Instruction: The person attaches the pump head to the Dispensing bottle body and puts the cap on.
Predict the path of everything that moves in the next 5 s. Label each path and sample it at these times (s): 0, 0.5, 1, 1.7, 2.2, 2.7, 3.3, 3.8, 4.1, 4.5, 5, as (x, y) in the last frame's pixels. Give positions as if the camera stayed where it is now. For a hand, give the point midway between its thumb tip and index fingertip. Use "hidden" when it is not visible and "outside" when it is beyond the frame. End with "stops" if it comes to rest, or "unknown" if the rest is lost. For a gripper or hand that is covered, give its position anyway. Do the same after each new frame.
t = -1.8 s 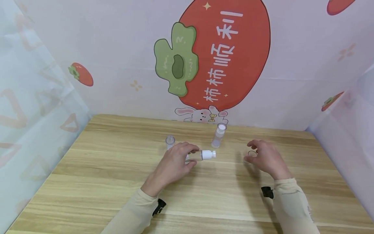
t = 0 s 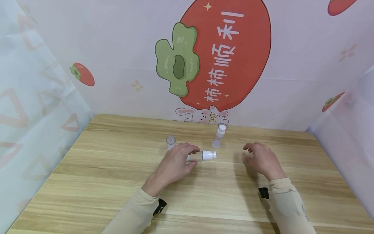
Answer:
clear plastic cap: (248, 155) (248, 155) (245, 153) (238, 152) (232, 151) (227, 152) (224, 153) (222, 153) (220, 154) (218, 154) (215, 156)
right hand: (242, 155) (241, 154) (237, 153) (232, 153) (227, 152) (222, 153) (219, 155) (218, 155) (215, 157) (214, 157) (210, 158)

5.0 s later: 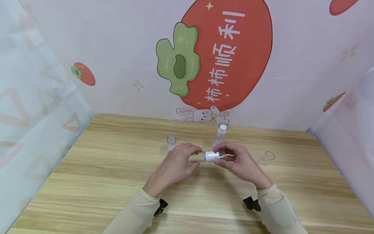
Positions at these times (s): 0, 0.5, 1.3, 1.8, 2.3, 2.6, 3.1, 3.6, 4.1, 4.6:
clear plastic cap: (216, 155) (215, 156) (214, 157) (215, 157) (215, 157) (215, 156) (216, 156) (214, 155) (212, 152) (212, 148)
right hand: (211, 158) (209, 159) (209, 158) (209, 159) (209, 159) (209, 158) (209, 158) (210, 156) (219, 155) (221, 165)

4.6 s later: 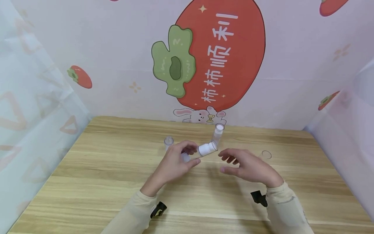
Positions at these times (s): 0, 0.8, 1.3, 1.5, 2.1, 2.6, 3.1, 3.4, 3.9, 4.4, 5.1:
clear bottle with white pump: (197, 152) (199, 142) (204, 135) stops
clear plastic cap: (208, 148) (206, 134) (207, 126) (207, 124) (206, 124) (205, 126) stops
left hand: (197, 155) (200, 145) (204, 136) (204, 135) (204, 133) (203, 134) (204, 135) (204, 135) (202, 136) (199, 133) (196, 136)

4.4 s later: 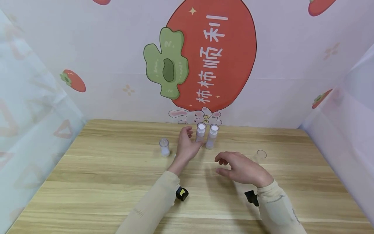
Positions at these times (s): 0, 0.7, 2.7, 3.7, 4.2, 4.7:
left hand: (194, 134) (191, 137) (161, 141) (165, 145) (165, 145) (162, 141)

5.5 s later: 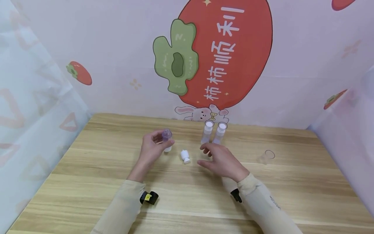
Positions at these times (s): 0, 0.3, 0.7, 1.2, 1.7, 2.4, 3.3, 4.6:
clear bottle body: (167, 140) (167, 140) (168, 141) (168, 141) (169, 141) (170, 141) (172, 141) (179, 143)
white pump head: (185, 157) (185, 157) (185, 157) (184, 155) (185, 154) (197, 154) (214, 153) (212, 155)
left hand: (168, 137) (168, 137) (169, 138) (170, 138) (170, 138) (172, 138) (175, 138) (183, 144)
right hand: (197, 157) (191, 155) (185, 155) (180, 156) (181, 157) (191, 155) (207, 154) (205, 155)

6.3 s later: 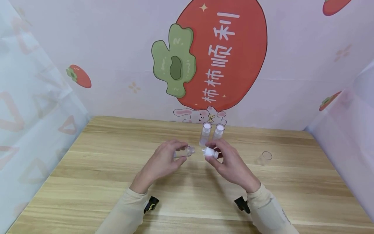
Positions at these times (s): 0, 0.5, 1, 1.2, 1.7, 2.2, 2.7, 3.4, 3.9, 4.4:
clear bottle body: (183, 152) (185, 155) (186, 156) (187, 157) stops
left hand: (185, 154) (186, 158) (187, 158) (188, 159) (191, 160) stops
right hand: (203, 153) (203, 155) (201, 156) (200, 157) (198, 159) (197, 160) (197, 158) stops

